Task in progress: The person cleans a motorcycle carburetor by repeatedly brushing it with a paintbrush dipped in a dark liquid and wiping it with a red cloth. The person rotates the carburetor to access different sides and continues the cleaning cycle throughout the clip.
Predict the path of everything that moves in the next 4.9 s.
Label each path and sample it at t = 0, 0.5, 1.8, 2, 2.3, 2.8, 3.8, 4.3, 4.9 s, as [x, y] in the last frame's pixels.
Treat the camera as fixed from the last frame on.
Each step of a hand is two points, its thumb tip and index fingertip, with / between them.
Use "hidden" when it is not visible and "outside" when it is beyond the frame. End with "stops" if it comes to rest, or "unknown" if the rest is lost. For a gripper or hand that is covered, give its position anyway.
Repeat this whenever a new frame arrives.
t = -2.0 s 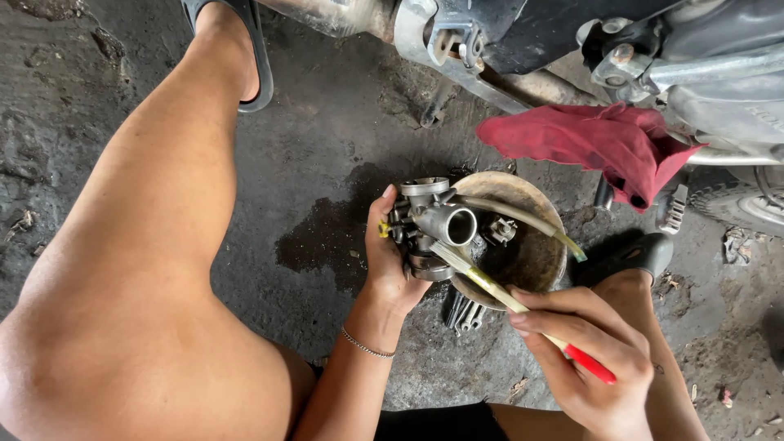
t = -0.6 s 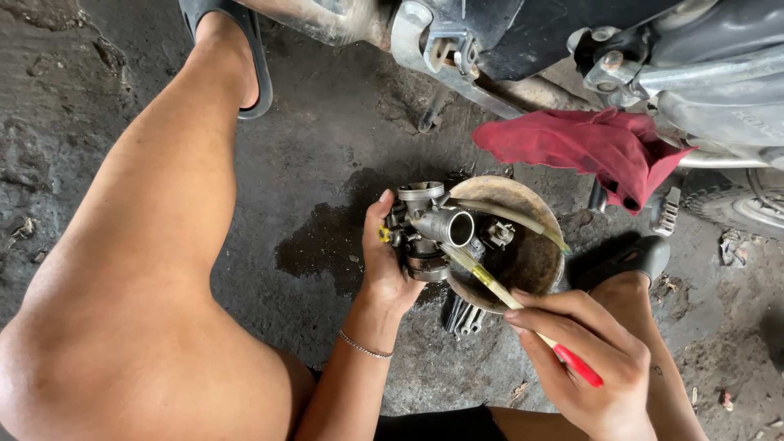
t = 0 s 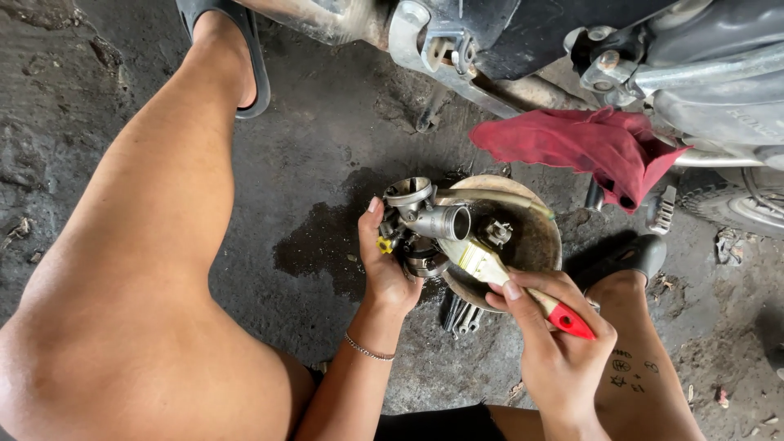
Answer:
metal carburetor with hose: [420, 227] [345, 200] [383, 216] [405, 223] [419, 224] [405, 217] [400, 214] [423, 227] [423, 215]
paintbrush with red-tipped handle: [512, 284] [448, 268] [526, 281] [522, 284] [518, 296] [520, 271] [507, 300] [481, 309] [500, 298]
left hand: [375, 205]/[416, 192] [293, 193]/[324, 170] [327, 188]/[402, 184] [354, 191]/[417, 182] [381, 196]/[425, 183] [379, 200]/[407, 181] [372, 198]/[386, 178] [402, 204]/[436, 194] [411, 205]/[410, 190]
right hand: [520, 287]/[520, 278] [449, 271]/[448, 266] [539, 295]/[547, 293] [527, 292]/[538, 290] [506, 296]/[515, 291] [521, 280]/[522, 269] [501, 325]/[489, 321] [493, 324]/[475, 329] [487, 319]/[476, 315]

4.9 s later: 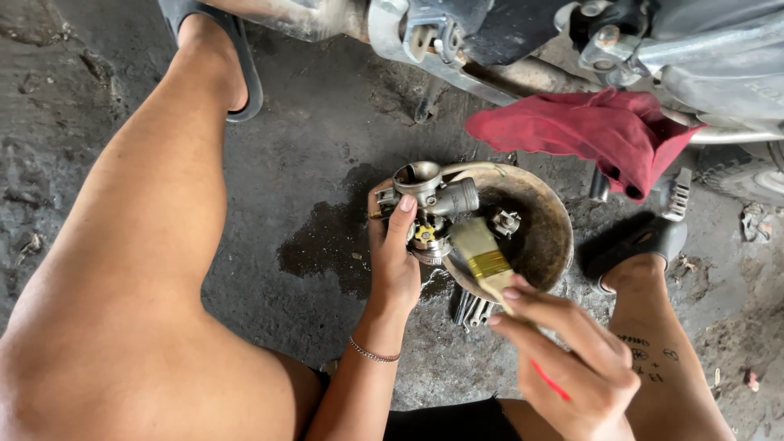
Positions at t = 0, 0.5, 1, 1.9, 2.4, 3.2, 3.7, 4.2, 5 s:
metal carburetor with hose: [426, 212] [437, 212] [451, 211] [442, 208] [441, 209] [457, 212] [444, 203] [441, 202] [455, 218]
paintbrush with red-tipped handle: [507, 300] [514, 292] [504, 290] [486, 299] [473, 314] [494, 302] [503, 305] [543, 294] [558, 306]
left hand: [412, 202]/[412, 186] [419, 207]/[413, 189] [429, 210]/[423, 194] [424, 208]/[420, 192] [419, 204]/[436, 184] [436, 214]/[423, 199] [427, 209]/[417, 196] [427, 211]/[406, 201] [442, 228]/[433, 203]
right hand: [493, 322]/[482, 319] [499, 314]/[492, 314] [514, 299]/[502, 303] [499, 310]/[488, 314] [494, 317]/[475, 324] [503, 313]/[489, 319] [507, 324]/[493, 329] [525, 318]/[518, 322] [551, 330]/[540, 337]

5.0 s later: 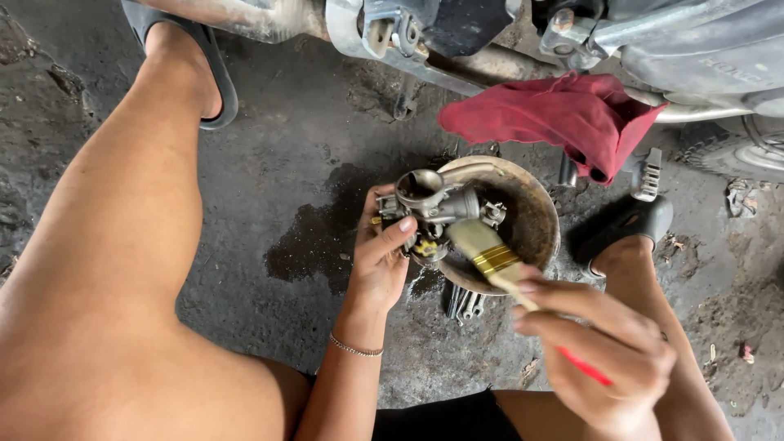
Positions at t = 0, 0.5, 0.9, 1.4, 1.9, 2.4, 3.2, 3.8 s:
metal carburetor with hose: [424, 213] [424, 213] [419, 212] [400, 206] [424, 226] [425, 231] [297, 197] [345, 200]
paintbrush with red-tipped handle: [522, 294] [545, 269] [531, 265] [484, 270] [554, 270] [534, 284] [379, 235] [525, 252]
left hand: [410, 224]/[401, 200] [412, 226]/[402, 196] [404, 217]/[397, 189] [386, 202]/[379, 189] [403, 228]/[400, 199] [429, 236]/[419, 199] [264, 191]/[269, 173] [316, 190]/[324, 168]
right hand: [516, 318]/[506, 326] [529, 296]/[527, 307] [523, 289]/[523, 298] [489, 293]/[488, 299] [550, 287]/[564, 297] [526, 292]/[542, 299] [380, 247]/[369, 246] [549, 269]/[544, 253]

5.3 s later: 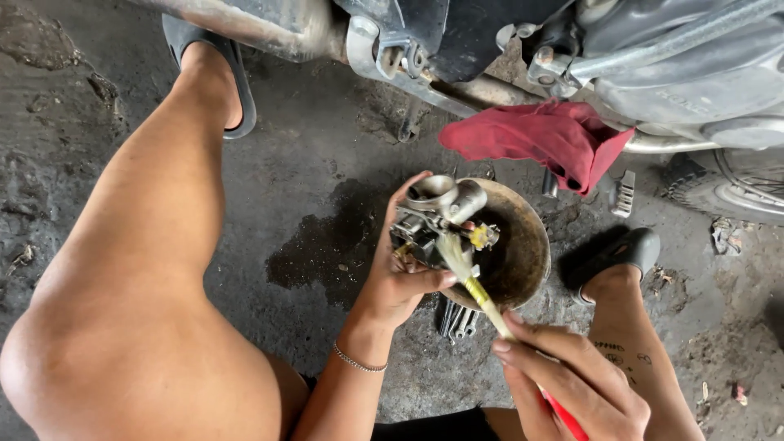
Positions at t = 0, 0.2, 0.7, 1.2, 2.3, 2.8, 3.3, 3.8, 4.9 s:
metal carburetor with hose: [436, 222] [426, 227] [437, 239] [444, 231] [448, 236] [446, 240] [441, 230] [441, 234] [428, 225]
paintbrush with red-tipped handle: [503, 331] [508, 323] [518, 300] [518, 280] [538, 328] [559, 320] [543, 307] [532, 305] [543, 308]
left hand: [456, 281]/[434, 178] [440, 270]/[418, 181] [396, 237]/[438, 188] [418, 224]/[441, 187] [413, 231]/[431, 185] [420, 244]/[395, 188] [410, 223]/[359, 176] [411, 225]/[366, 198] [393, 207]/[406, 196]
right hand: [504, 345]/[504, 344] [502, 338]/[497, 337] [510, 328]/[511, 328] [521, 291]/[532, 292] [536, 335]/[532, 338] [547, 333]/[548, 332] [535, 317]/[539, 316] [529, 317]/[531, 315] [526, 336]/[520, 338]

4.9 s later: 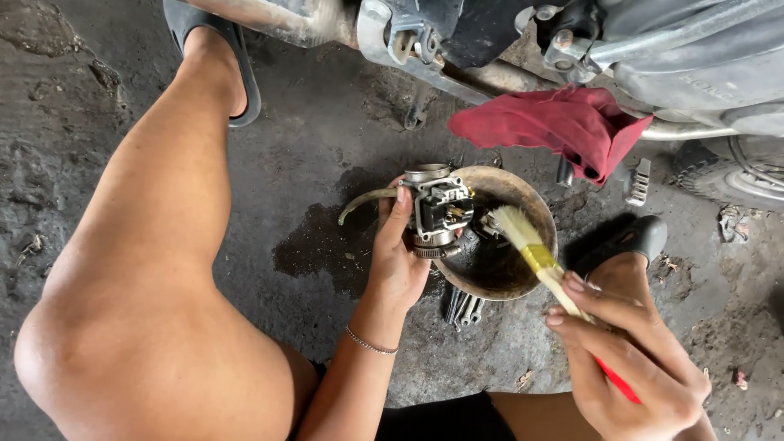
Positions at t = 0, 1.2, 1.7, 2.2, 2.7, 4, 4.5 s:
paintbrush with red-tipped handle: [560, 292] [494, 314] [655, 299] [643, 295] [545, 291] [504, 294] [510, 286]
left hand: [403, 193]/[415, 181] [417, 201]/[403, 179] [406, 195]/[453, 183] [414, 208]/[420, 173] [435, 208]/[421, 173] [403, 213]/[393, 186] [410, 215]/[406, 190]
right hand: [542, 319]/[537, 321] [497, 339]/[493, 332] [646, 307]/[661, 322] [638, 293]/[651, 307] [548, 298]/[554, 315] [486, 317]/[484, 314] [502, 300]/[500, 303]

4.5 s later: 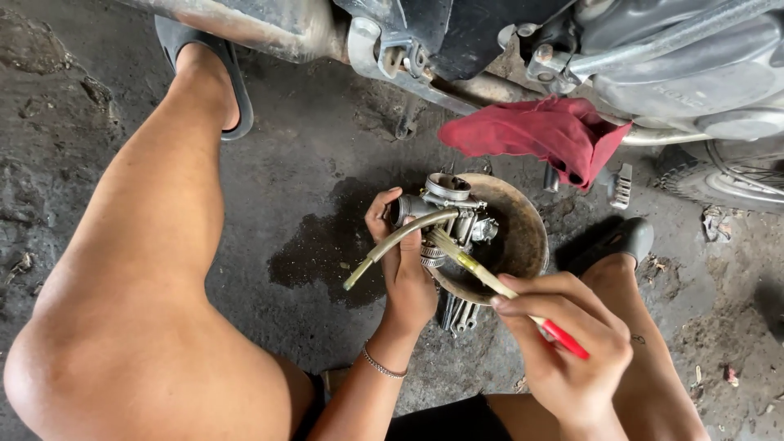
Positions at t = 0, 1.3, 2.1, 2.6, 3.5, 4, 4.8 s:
metal carburetor with hose: [442, 219] [436, 242] [437, 253] [439, 255] [414, 242] [392, 235] [391, 234]
paintbrush with red-tipped handle: [505, 290] [491, 309] [498, 318] [497, 308] [568, 329] [562, 287] [448, 238]
left hand: [405, 224]/[401, 200] [432, 215]/[435, 197] [440, 228]/[442, 217] [419, 208]/[436, 240] [375, 195]/[401, 194] [347, 204]/[370, 185] [349, 203]/[368, 182]
right hand: [497, 304]/[495, 308] [492, 358]/[491, 348] [499, 365]/[497, 365] [501, 349]/[494, 354] [568, 358]/[572, 367] [570, 298]/[577, 288] [467, 266]/[464, 261]

